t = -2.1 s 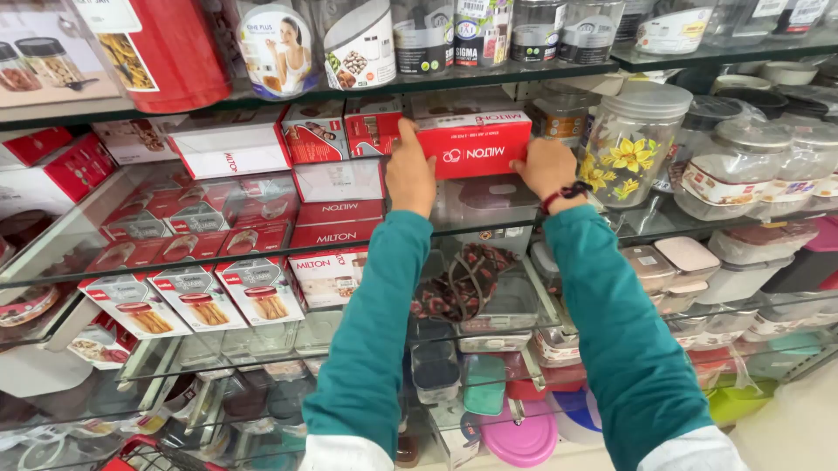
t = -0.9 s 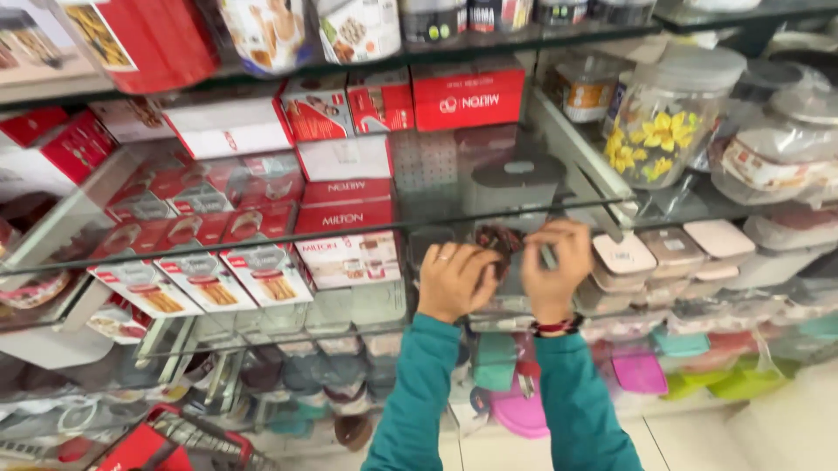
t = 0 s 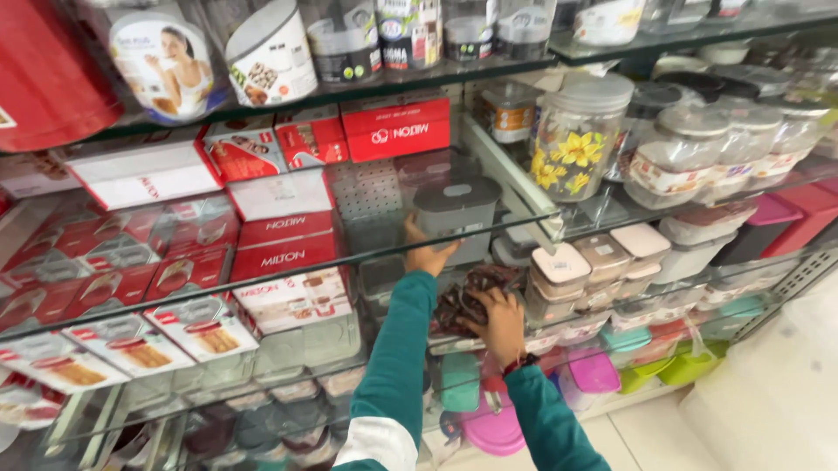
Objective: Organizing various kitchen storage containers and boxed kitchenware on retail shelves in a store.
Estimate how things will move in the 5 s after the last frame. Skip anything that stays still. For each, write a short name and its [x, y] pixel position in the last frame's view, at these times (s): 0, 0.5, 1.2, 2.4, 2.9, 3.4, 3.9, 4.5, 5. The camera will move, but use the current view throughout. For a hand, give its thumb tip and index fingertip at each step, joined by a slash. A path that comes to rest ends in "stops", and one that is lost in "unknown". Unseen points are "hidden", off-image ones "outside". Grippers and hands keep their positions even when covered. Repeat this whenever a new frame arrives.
dark patterned cloth: [471, 300] [476, 324] outside outside [257, 403] [336, 401] [264, 377] [327, 378] [413, 307]
frosted container with grey lid: [456, 220] [419, 249] outside outside outside outside outside outside outside
left hand: [460, 238]/[414, 207] [450, 264]/[404, 239] [290, 453]/[234, 419] outside outside outside outside outside outside
right hand: [460, 321]/[470, 291] [486, 331]/[485, 302] [256, 422]/[258, 372] outside outside/[216, 455] [284, 453]/[312, 418] [189, 462]/[228, 412] outside/[286, 430] [369, 356]/[393, 327]

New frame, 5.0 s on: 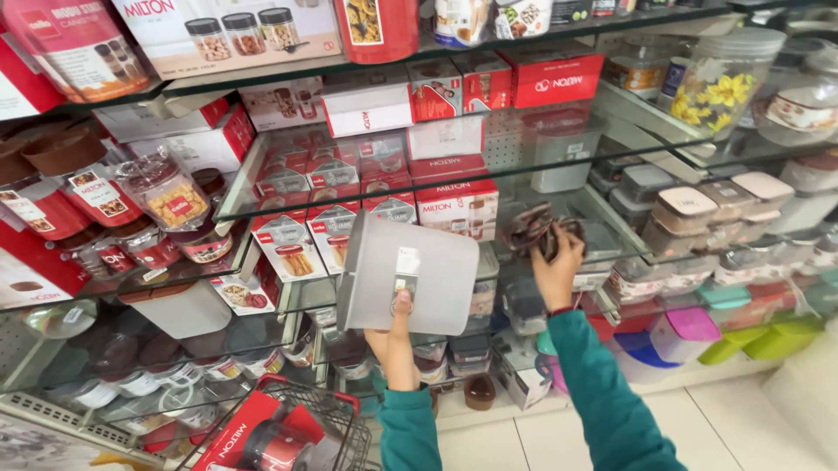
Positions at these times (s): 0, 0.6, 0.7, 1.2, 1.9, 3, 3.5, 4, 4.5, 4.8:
dark patterned cloth: [541, 232] [541, 239] [546, 236] [533, 229] [533, 229] [533, 229] [533, 229] [579, 221] [584, 227] [590, 226]
frosted container with grey lid: [410, 275] [281, 154] [284, 149] [296, 152] [345, 164] [564, 135] [514, 122] [506, 118] stops
left hand: [402, 294]/[393, 289] [326, 169]/[252, 184] [307, 150]/[231, 141] [273, 158]/[242, 129] [305, 167]/[286, 138] [565, 152]/[510, 104] [538, 132]/[509, 99] [570, 216]/[575, 203] [566, 144]/[530, 113] [589, 159]/[551, 132]
right hand: [532, 247]/[552, 224] [503, 218]/[509, 211] [475, 197]/[481, 187] [321, 174]/[330, 132] [359, 154]/[364, 143] [633, 186]/[656, 139] [550, 159]/[574, 112] [541, 226]/[551, 203] [592, 234]/[601, 216] [601, 235]/[608, 219]

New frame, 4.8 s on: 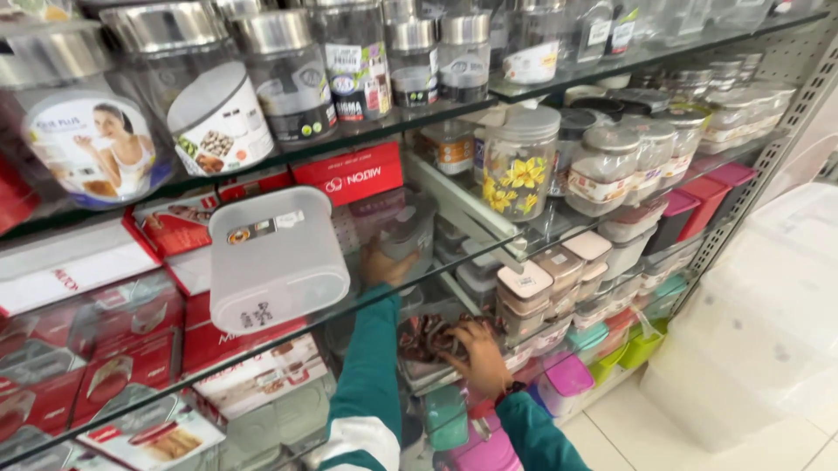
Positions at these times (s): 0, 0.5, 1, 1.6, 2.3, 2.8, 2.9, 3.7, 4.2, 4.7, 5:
dark patterned cloth: [436, 339] [471, 347] [427, 374] [486, 340] [433, 372] [391, 343] [384, 344] [375, 362] stops
frosted container with plastic-wrapped grey lid: [399, 229] [424, 343] [412, 359] [428, 406] [282, 391] [7, 357] [29, 348] [131, 318] [115, 334] stops
container with blue lid and green label: hidden [382, 236] [382, 236] [382, 236] [382, 236] [382, 236] [382, 236] [382, 236] [382, 236] [378, 225] [383, 269]
left hand: [419, 257]/[374, 231] [443, 377]/[419, 335] [425, 413]/[380, 378] [378, 422]/[385, 390] outside/[262, 436] outside outside [58, 302]/[63, 303] outside outside outside/[5, 331]
right hand: [445, 357]/[448, 334] [454, 362]/[468, 333] [430, 413]/[432, 379] [469, 411]/[477, 386] [424, 451]/[425, 399] [397, 376]/[406, 353] [388, 372]/[401, 350] [371, 389]/[377, 357] [364, 275]/[386, 237] [370, 250]/[373, 230] [371, 291]/[373, 277]

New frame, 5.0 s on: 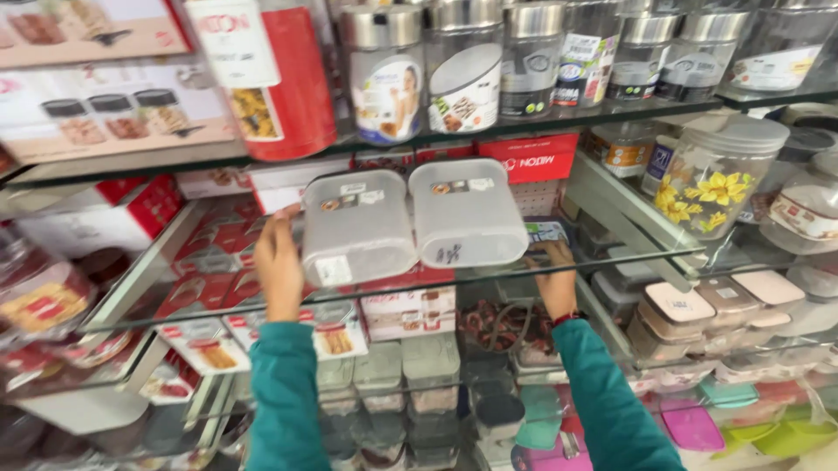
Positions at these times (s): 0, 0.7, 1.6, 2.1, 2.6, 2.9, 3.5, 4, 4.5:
dark patterned cloth: [504, 327] [538, 377] [446, 356] [366, 414] [386, 402] [464, 356] [443, 412] [414, 430] [426, 402]
container with blue lid and green label: [545, 243] [519, 335] [409, 414] [377, 453] outside outside outside outside outside
left hand: [280, 217]/[295, 212] [506, 384]/[473, 321] [422, 440]/[385, 395] outside/[351, 431] outside outside outside outside outside/[266, 462]
right hand: [527, 260]/[534, 249] [517, 372]/[521, 364] [437, 397]/[437, 353] outside/[346, 442] [361, 470]/[363, 446] [445, 426]/[458, 396] outside/[404, 451] outside outside/[386, 463]

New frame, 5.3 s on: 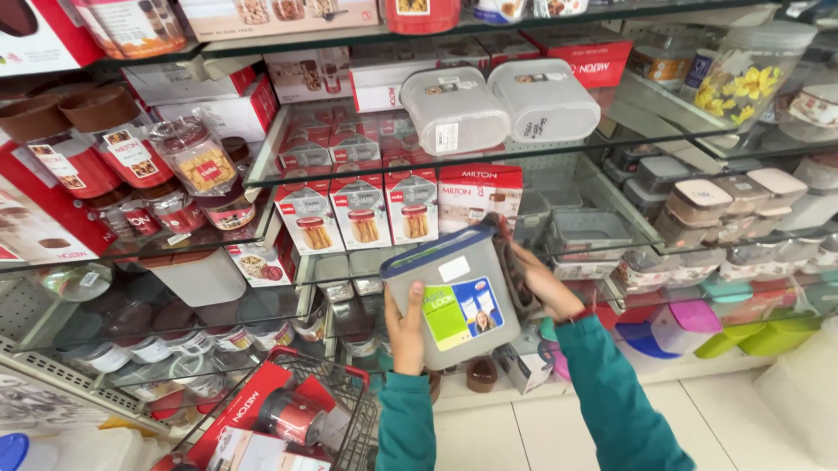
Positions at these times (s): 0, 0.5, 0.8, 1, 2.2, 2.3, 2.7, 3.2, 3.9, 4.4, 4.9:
dark patterned cloth: [515, 272] [479, 289] [479, 259] [481, 259] [564, 220] [538, 218] [535, 213] [537, 182] [585, 183] [534, 251] [468, 232]
container with blue lid and green label: [452, 296] [458, 302] [460, 303] [445, 290] [480, 246] [488, 245] [502, 242] [521, 215] [517, 209] [495, 234] [466, 264]
left hand: [415, 286]/[398, 270] [483, 312]/[443, 272] [472, 308]/[458, 286] [456, 308]/[442, 279] [482, 278]/[469, 252] [499, 277]/[472, 256] [536, 268]/[490, 262] [548, 248]/[502, 234] [544, 238]/[510, 234] [530, 265]/[500, 262] [502, 291]/[474, 293]
right hand: [509, 255]/[500, 243] [479, 288]/[476, 262] [475, 260]/[468, 231] [480, 267]/[481, 246] [569, 197]/[583, 193] [536, 222]/[537, 215] [528, 217]/[526, 197] [515, 181]/[516, 175] [580, 191]/[589, 176] [549, 256]/[543, 238] [485, 232]/[482, 202]

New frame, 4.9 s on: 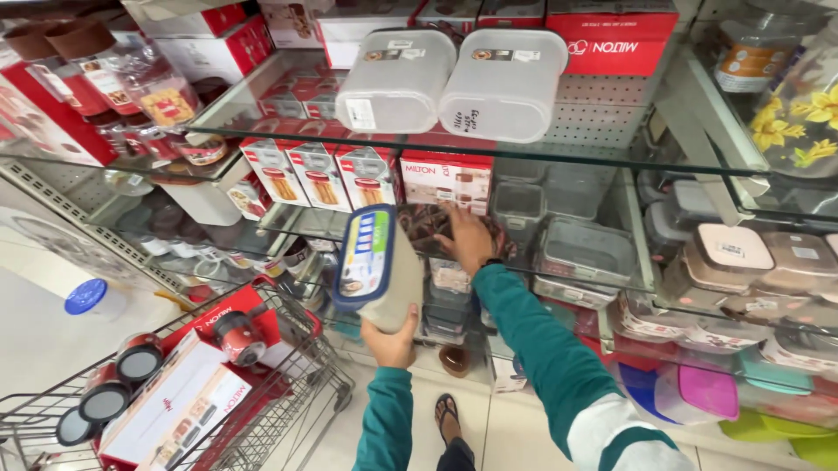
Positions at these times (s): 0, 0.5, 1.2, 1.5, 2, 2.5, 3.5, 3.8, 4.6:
dark patterned cloth: [439, 228] [456, 227] stops
frosted container with grey lid: [503, 85] [503, 85] [503, 85] [503, 85] [503, 85] [503, 85] [578, 113] [582, 198] [622, 184]
container with blue lid and green label: [378, 267] [561, 227] [612, 188] [614, 153] [622, 132] [636, 107] stops
left hand: [411, 305]/[388, 297] [562, 276]/[518, 227] [596, 210]/[560, 166] [600, 182]/[573, 152] [597, 170]/[581, 145] [564, 177]/[559, 158] [565, 196]/[526, 140] [546, 237]/[507, 185] [594, 208]/[576, 173]
right hand: [436, 235]/[443, 203] [590, 263]/[584, 242] [623, 223]/[648, 196] [632, 185]/[651, 164] [625, 190]/[637, 157] [618, 176]/[620, 170] [616, 182]/[631, 167] [594, 261]/[626, 220] [632, 210]/[671, 190]

